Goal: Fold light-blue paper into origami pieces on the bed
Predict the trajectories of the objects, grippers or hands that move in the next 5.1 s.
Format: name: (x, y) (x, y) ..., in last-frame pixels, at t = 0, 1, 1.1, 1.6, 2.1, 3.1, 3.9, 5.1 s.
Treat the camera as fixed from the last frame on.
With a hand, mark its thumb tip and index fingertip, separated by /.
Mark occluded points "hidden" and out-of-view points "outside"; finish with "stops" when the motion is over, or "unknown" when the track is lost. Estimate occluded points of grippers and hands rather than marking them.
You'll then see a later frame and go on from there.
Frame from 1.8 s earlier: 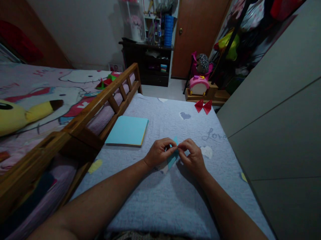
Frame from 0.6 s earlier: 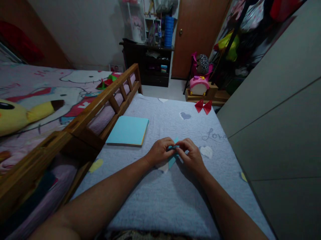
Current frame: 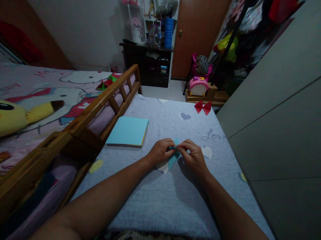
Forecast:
folded light-blue origami piece: (174, 156) (175, 147) (174, 146) (176, 153) (179, 149) (200, 134) (210, 114) (210, 115)
left hand: (175, 151)/(178, 152) (173, 143)/(173, 143) (173, 143)/(173, 142) (174, 150)/(171, 126) (176, 153)/(174, 133) (174, 153)/(177, 140) (173, 156)/(179, 147) (173, 157)/(178, 150)
right hand: (179, 148)/(176, 151) (184, 144)/(181, 142) (182, 146)/(180, 145) (179, 153)/(172, 150) (183, 147)/(179, 145) (204, 134)/(200, 134) (214, 115)/(213, 115) (213, 115)/(210, 114)

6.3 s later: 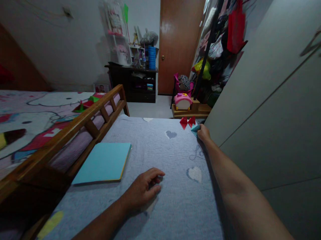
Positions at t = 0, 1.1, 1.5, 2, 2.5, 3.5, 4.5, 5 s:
left hand: (158, 189)/(165, 178) (158, 189)/(165, 179) (159, 189)/(165, 179) (159, 188)/(165, 179) (154, 181)/(160, 175) (118, 180)/(122, 159) (120, 173)/(121, 169) (118, 179)/(122, 166)

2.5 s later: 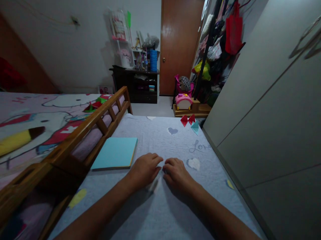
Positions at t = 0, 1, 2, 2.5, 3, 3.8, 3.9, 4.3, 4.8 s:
left hand: (159, 168)/(163, 164) (127, 168)/(130, 151) (129, 162)/(130, 159) (128, 166)/(130, 157) (134, 167)/(131, 148) (132, 170)/(134, 157) (132, 167)/(134, 158) (128, 160)/(131, 160) (128, 156)/(127, 159)
right hand: (165, 176)/(163, 173) (168, 169)/(164, 169) stops

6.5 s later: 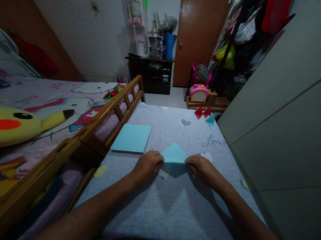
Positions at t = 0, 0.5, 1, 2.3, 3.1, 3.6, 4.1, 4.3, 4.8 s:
left hand: (161, 163)/(162, 165) (162, 164)/(161, 167) (162, 162)/(164, 157) (175, 186)/(179, 163) stops
right hand: (190, 165)/(185, 169) (189, 167)/(184, 168) (189, 161)/(187, 156) (189, 160)/(186, 160) stops

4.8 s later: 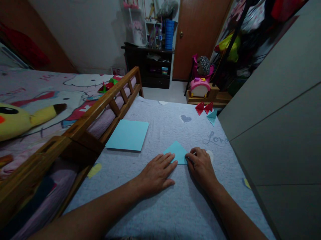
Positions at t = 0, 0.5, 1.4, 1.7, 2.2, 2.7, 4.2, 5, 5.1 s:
left hand: (173, 184)/(177, 164) (173, 183)/(176, 164) (172, 181)/(177, 163) (173, 182)/(177, 164) (173, 183)/(177, 164) (174, 183)/(177, 164) (161, 175)/(162, 165) (156, 172)/(155, 168) (155, 172)/(154, 168)
right hand: (188, 158)/(185, 158) (175, 169)/(170, 164) (179, 188)/(178, 164) (184, 188)/(182, 165) (195, 185)/(194, 166) (178, 180)/(175, 163) (165, 179)/(164, 162) (184, 180)/(182, 165) (190, 179)/(187, 165)

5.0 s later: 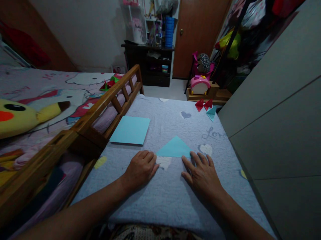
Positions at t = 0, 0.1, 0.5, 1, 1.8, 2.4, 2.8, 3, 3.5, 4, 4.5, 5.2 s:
left hand: (157, 164)/(156, 161) (157, 164)/(156, 161) (156, 164)/(156, 161) (159, 157)/(159, 150) (159, 157)/(160, 158) (162, 157)/(166, 158) (166, 161)/(169, 163) (167, 160)/(167, 164) (170, 163)/(170, 166) (164, 161)/(169, 163) (165, 162)/(167, 165) (162, 157)/(164, 157)
right hand: (184, 171)/(182, 158) (189, 171)/(187, 159) (202, 171)/(200, 161) (192, 161)/(190, 151) (192, 154)/(187, 152) (193, 153)/(190, 152) (193, 161)/(182, 149) (195, 166)/(182, 146) (179, 163)/(171, 157) (185, 161)/(177, 158) (184, 162)/(177, 159) (186, 156)/(184, 158)

